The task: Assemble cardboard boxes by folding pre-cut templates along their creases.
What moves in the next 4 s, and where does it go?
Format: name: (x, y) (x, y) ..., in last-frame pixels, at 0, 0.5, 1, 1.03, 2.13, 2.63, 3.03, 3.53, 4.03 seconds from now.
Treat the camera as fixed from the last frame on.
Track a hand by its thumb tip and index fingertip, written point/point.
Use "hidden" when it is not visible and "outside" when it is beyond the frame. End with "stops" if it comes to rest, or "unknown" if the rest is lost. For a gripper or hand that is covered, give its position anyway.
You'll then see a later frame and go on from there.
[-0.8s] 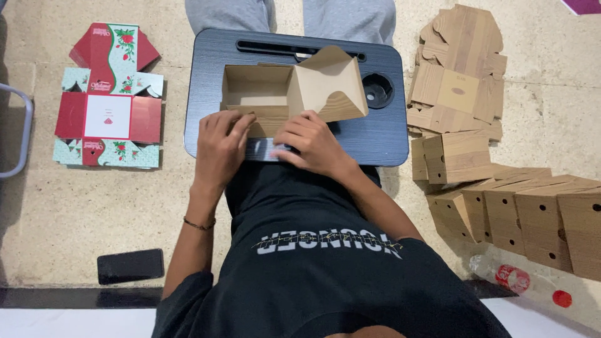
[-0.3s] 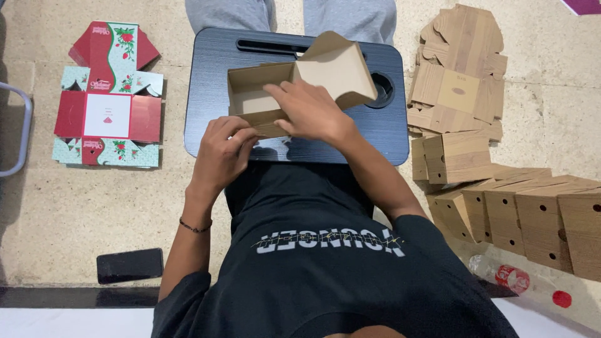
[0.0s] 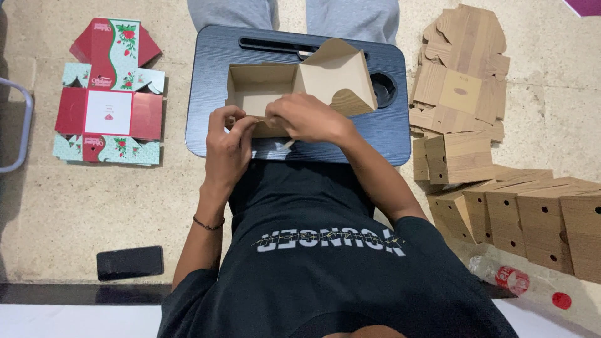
brown cardboard box with hinged lid: (297, 91) (302, 93) (305, 94) (305, 94) (297, 86) (303, 88) (303, 72) (303, 103) (302, 108)
left hand: (251, 123)/(254, 124) (257, 126)/(261, 125) (269, 130)/(272, 129) (268, 129)/(270, 129) (277, 129)/(283, 120) (274, 107)/(266, 88) unknown
right hand: (275, 123)/(280, 127) (281, 121)/(281, 123) (272, 123)/(279, 122) (269, 123)/(276, 120) (293, 135)/(286, 121) (342, 77)/(372, 41) (357, 53)/(371, 16) (341, 100)/(353, 115) (345, 107)/(357, 119)

